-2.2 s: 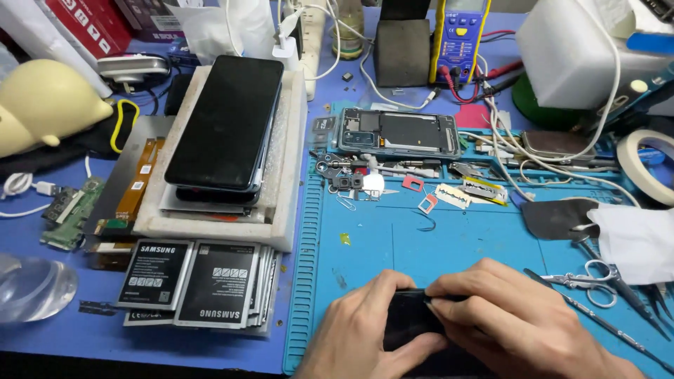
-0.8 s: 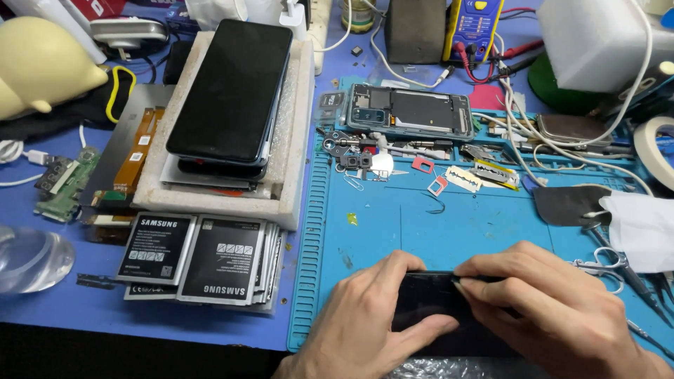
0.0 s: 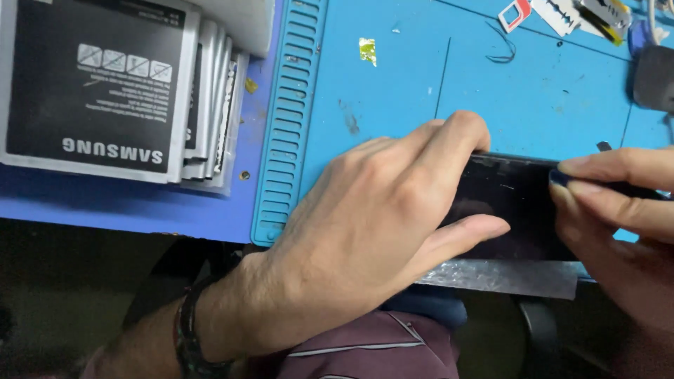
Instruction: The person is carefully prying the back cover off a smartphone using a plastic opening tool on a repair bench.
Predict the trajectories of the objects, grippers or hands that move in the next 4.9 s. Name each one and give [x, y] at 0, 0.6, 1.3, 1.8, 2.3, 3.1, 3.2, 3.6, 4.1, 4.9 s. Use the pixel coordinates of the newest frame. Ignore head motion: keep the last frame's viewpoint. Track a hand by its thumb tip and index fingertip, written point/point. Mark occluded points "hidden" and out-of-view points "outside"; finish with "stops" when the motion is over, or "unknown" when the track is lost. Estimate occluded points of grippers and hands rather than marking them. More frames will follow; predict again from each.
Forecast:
black smartphone: [511, 208] [506, 211] [501, 210] [502, 211] [497, 210] [495, 210] [501, 210] [488, 207] [483, 207] [482, 207]
thin dark plastic opening tool: [590, 183] [579, 181] [555, 176] [546, 174] [533, 176] [536, 176] [551, 180] [525, 175] stops
right hand: [564, 195]/[569, 191] [558, 195]/[560, 181] [556, 205]/[562, 190] [551, 202]/[556, 191] [543, 202]/[547, 193] [548, 209]/[549, 191] [554, 219]/[560, 192] [540, 207]/[534, 194] [534, 210]/[533, 198] [537, 209]/[540, 196]

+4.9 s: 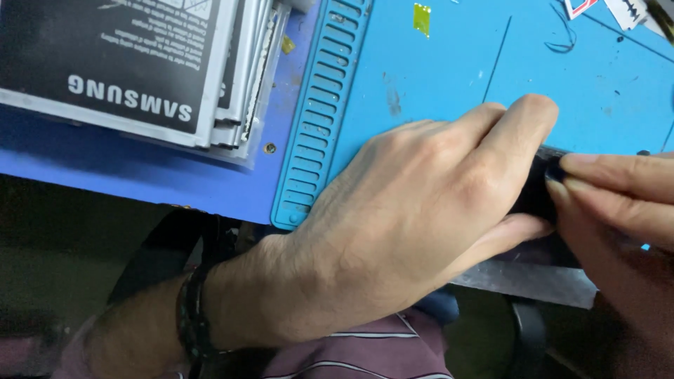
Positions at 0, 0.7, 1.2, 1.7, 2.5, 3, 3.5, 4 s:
black smartphone: [535, 203] [543, 204] [538, 203] [545, 205] [539, 203] [542, 204] [556, 206] [528, 239]
thin dark plastic opening tool: [557, 173] [568, 177] [564, 178] [570, 179] [556, 180] [569, 177] [576, 178] [605, 209]
left hand: [538, 240]/[523, 153] [538, 241]/[523, 154] [536, 239]/[522, 155] [539, 241]/[525, 154] [535, 230]/[525, 153] [540, 236]/[525, 155] [544, 240]/[531, 151] [541, 256]/[519, 186]
right hand: [567, 207]/[574, 194] [570, 214]/[575, 193] [568, 215]/[570, 198] [571, 222]/[574, 192] [562, 210]/[563, 198] [574, 210]/[573, 192] [580, 215]/[577, 190] [621, 254]/[615, 228]

